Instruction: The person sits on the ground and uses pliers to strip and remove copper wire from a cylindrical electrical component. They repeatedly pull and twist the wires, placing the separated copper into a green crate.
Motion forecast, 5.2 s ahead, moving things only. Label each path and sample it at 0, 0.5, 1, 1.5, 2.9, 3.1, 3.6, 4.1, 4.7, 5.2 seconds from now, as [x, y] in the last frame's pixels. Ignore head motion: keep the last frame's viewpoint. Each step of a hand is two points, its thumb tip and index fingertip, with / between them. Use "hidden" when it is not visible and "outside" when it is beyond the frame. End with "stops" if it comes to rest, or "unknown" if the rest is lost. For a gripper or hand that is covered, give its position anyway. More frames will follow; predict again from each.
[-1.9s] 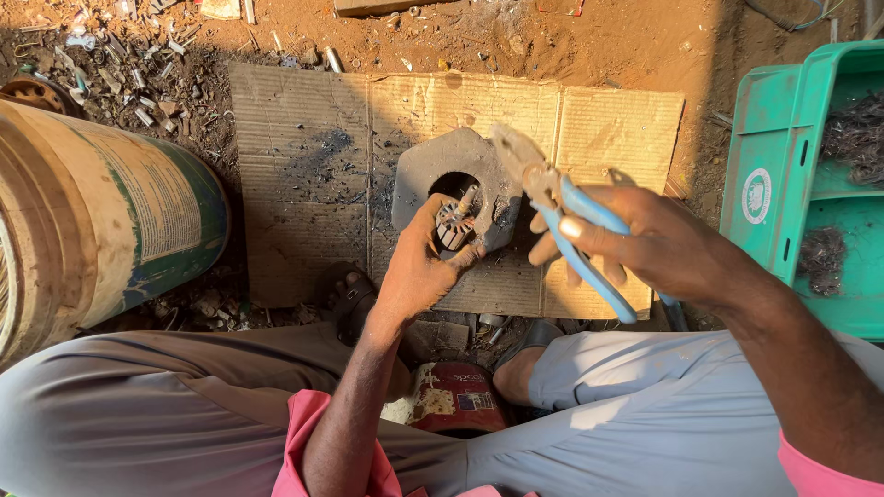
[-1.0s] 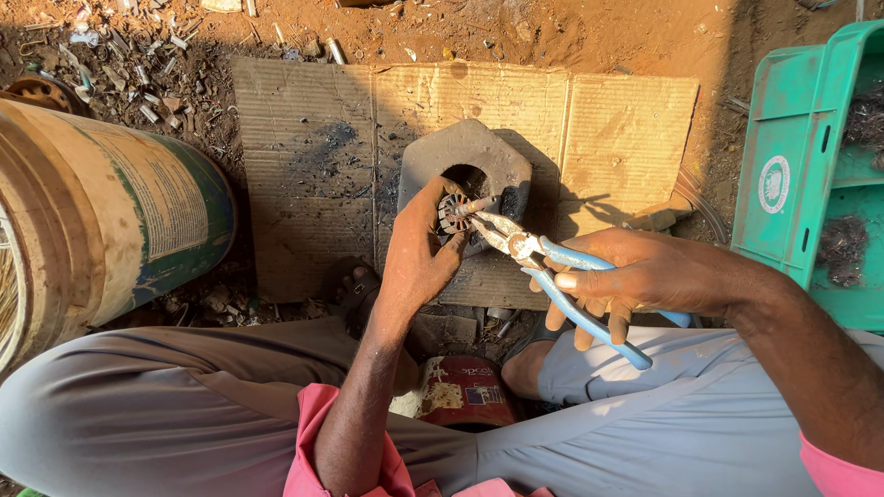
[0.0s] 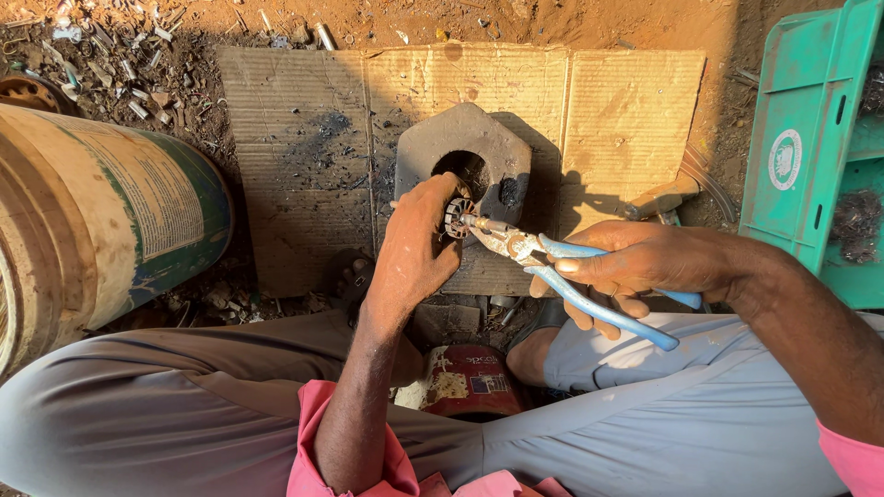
blue-handled pliers: [547, 260] [527, 269] [525, 233] [531, 245] [531, 224] [548, 216] [538, 251] [538, 273] [522, 282] [518, 256]
cylindrical motor rotor with shaft: [460, 218] [449, 210] [447, 191] [438, 193] [457, 197] [446, 194] [442, 201] [449, 216] [443, 226] [445, 206]
left hand: [455, 235]/[456, 185] [443, 231]/[447, 185] [478, 210]/[449, 190] [452, 218]/[442, 186] [474, 222]/[459, 183] [468, 218]/[457, 169] [457, 232]/[452, 192] [452, 238]/[460, 203] [443, 246]/[452, 206] [456, 238]/[445, 195]
right hand: [566, 268]/[547, 288] [530, 278]/[523, 301] [517, 253]/[525, 273] [531, 267]/[519, 275] [528, 236]/[516, 259] [551, 236]/[528, 249] [549, 277]/[518, 276] [553, 289]/[524, 299] [528, 295]/[518, 322] [515, 282]/[536, 300]

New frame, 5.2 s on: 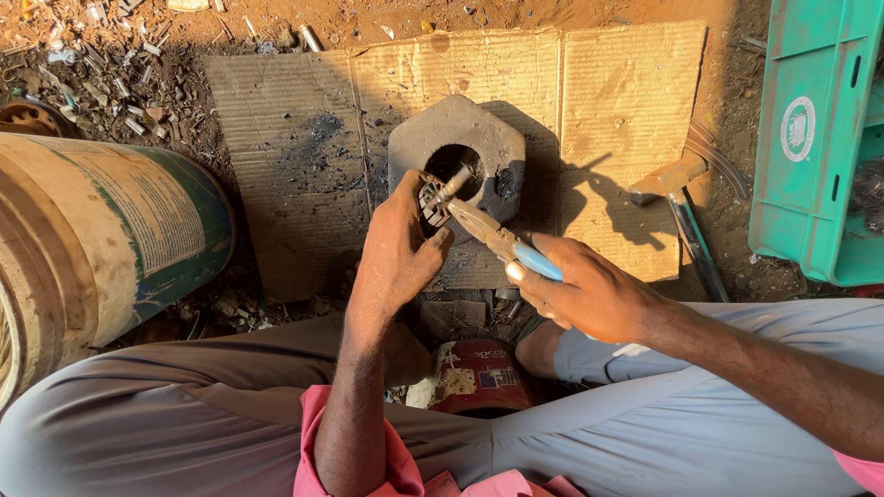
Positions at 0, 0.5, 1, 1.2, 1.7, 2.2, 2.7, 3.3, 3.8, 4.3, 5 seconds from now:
blue-handled pliers: [511, 247] [527, 232] [524, 266] [524, 270] [527, 279] [522, 270] [509, 240] [536, 263] [529, 278] [527, 290] [519, 297]
cylindrical motor rotor with shaft: [435, 202] [431, 198] [436, 208] [439, 217] [440, 225] [438, 219] [443, 208] [435, 214] [441, 222] [442, 230] [439, 235]
left hand: [448, 233]/[434, 191] [446, 227]/[438, 188] [444, 235]/[447, 190] [450, 239]/[455, 205] [446, 252]/[456, 221] [449, 247]/[450, 200] [464, 233]/[452, 188] [456, 240]/[453, 203] [461, 247]/[461, 219] [464, 257]/[458, 232] [459, 259]/[454, 237]
right hand: [509, 274]/[533, 292] [521, 246]/[513, 266] [534, 284]/[504, 298] [534, 282]/[506, 303] [530, 293]/[517, 326] [519, 286]/[522, 310] [513, 269]/[533, 284] [544, 283]/[524, 291] [537, 285]/[512, 310] [533, 304]/[523, 333] [525, 311]/[516, 340]

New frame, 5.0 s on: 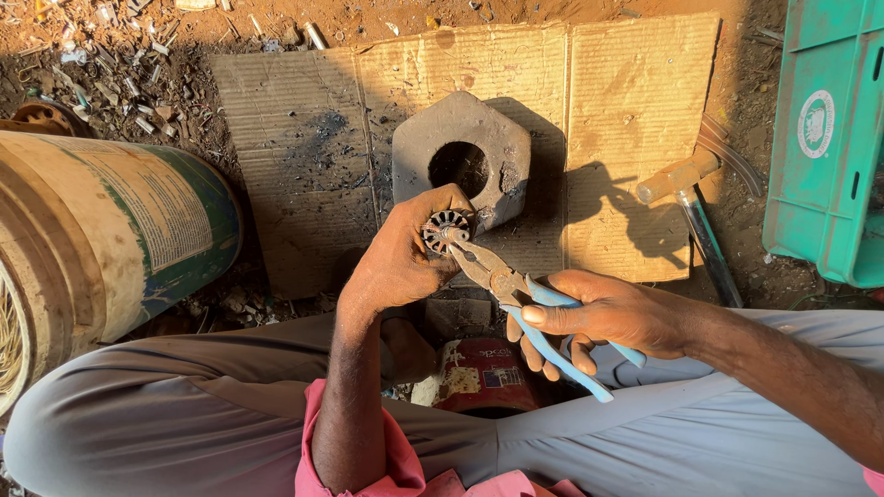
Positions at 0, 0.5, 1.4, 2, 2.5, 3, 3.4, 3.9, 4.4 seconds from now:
blue-handled pliers: [525, 295] [526, 293] [518, 238] [529, 247] [547, 262] [533, 283] [535, 284] [523, 276] [524, 262]
cylindrical motor rotor with shaft: [445, 232] [444, 233] [452, 206] [451, 210] [434, 205] [449, 224] [449, 223] [444, 214] [444, 205]
left hand: [465, 256]/[460, 235] [458, 256]/[459, 234] [467, 236]/[451, 189] [464, 240]/[453, 189] [457, 233]/[452, 191] [478, 244]/[467, 225] [467, 248]/[463, 226] [467, 235]/[458, 203] [470, 227]/[456, 188]
right hand: [531, 310]/[521, 338] [528, 310]/[519, 335] [518, 271]/[535, 276] [526, 270]/[514, 270] [555, 282]/[538, 295] [544, 294]/[521, 316] [539, 292]/[523, 317] [522, 290]/[521, 312] [518, 278]/[530, 299]

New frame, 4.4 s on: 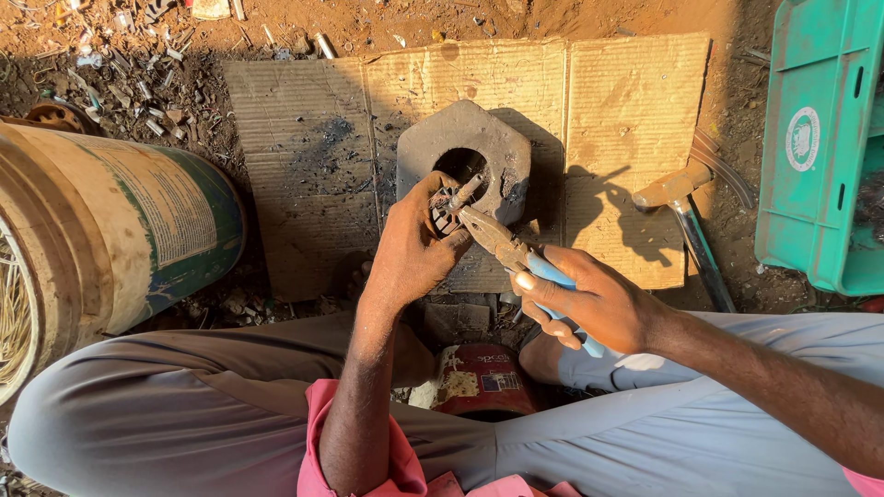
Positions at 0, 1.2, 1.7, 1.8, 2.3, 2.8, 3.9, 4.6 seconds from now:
blue-handled pliers: [525, 265] [537, 280] [535, 285] [536, 285] [537, 266] [534, 262] [548, 266] [544, 248]
cylindrical motor rotor with shaft: [447, 208] [453, 217] [454, 221] [454, 220] [452, 210] [453, 204] [469, 218] [455, 199]
left hand: [472, 230]/[460, 192] [475, 240]/[470, 212] [474, 247]/[479, 211] [476, 244]/[477, 213] [472, 236]/[467, 193] [471, 232]/[458, 192] [442, 219]/[461, 192] [452, 222]/[445, 175]
right hand: [519, 280]/[530, 301] [544, 287]/[514, 309] [539, 295]/[526, 324] [540, 294]/[531, 325] [536, 286]/[533, 300] [534, 286]/[535, 285] [536, 286]/[576, 315] [532, 267]/[555, 284]

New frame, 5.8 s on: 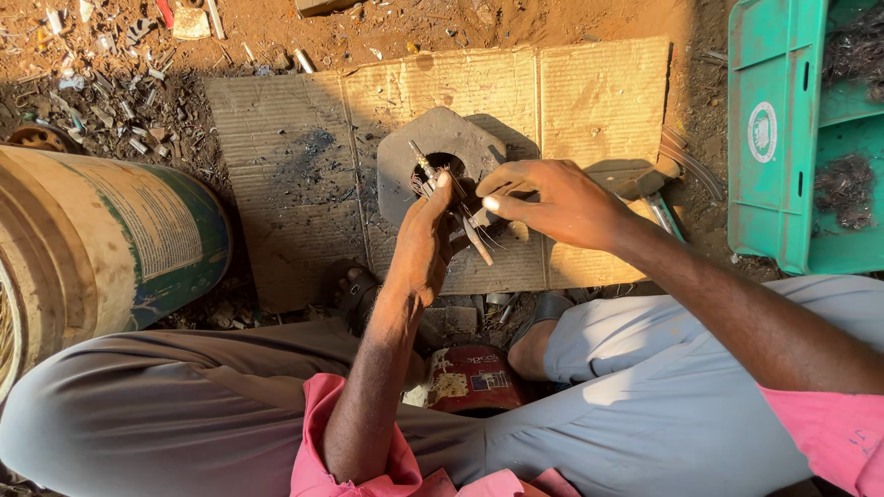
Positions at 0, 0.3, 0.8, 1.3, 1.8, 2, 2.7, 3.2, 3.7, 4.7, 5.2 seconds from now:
cylindrical motor rotor with shaft: [445, 193] [453, 199] [511, 120] [503, 118] [490, 139] [495, 120] [488, 131] [490, 118] [458, 159] [415, 185] [410, 172]
left hand: [441, 178]/[476, 187] [438, 179]/[471, 167] [380, 165]/[388, 148] [406, 178]/[379, 153] [414, 182]/[384, 152] [414, 184]/[383, 151] [421, 192]/[393, 156] [422, 194]/[396, 156] [414, 174]/[414, 153] [377, 165]/[443, 179] [370, 157]/[441, 155]
right hand: [489, 206]/[484, 192] [451, 220]/[456, 173] [495, 145]/[511, 108] [484, 142]/[503, 97] [475, 155]/[488, 114] [482, 148]/[498, 102] [471, 155]/[485, 111] [475, 150]/[493, 112] [450, 187]/[452, 145] [429, 200]/[424, 175] [441, 181]/[445, 163]

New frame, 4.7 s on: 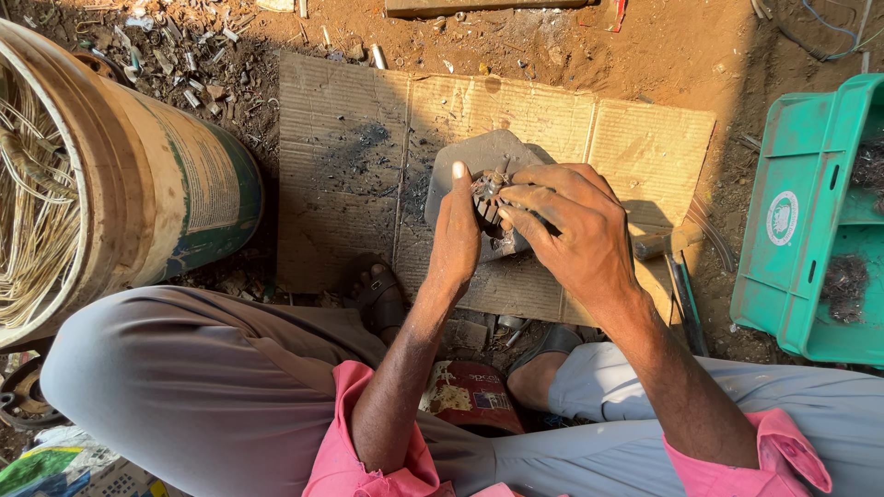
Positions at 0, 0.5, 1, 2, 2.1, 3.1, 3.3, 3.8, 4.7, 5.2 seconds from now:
cylindrical motor rotor with shaft: [490, 197] [486, 183] [502, 183] [500, 188] [501, 189] [492, 189] [483, 189] [484, 199] [495, 202] [501, 207]
left hand: [458, 169]/[507, 197] [456, 161]/[513, 174] [483, 170]/[519, 163] [478, 175]/[514, 172] [486, 177]/[515, 173] [464, 171]/[517, 176] [449, 170]/[503, 175] [461, 170]/[511, 182] [510, 191]/[516, 189] [534, 209]/[522, 198]
right hand: [507, 215]/[510, 191] [519, 199]/[521, 183] [518, 206]/[518, 198] [517, 214]/[524, 199] [515, 216]/[513, 210] [517, 219]/[505, 209] [513, 222]/[506, 216] [510, 223]/[505, 224] [528, 209]/[522, 204] [543, 211]/[531, 197]

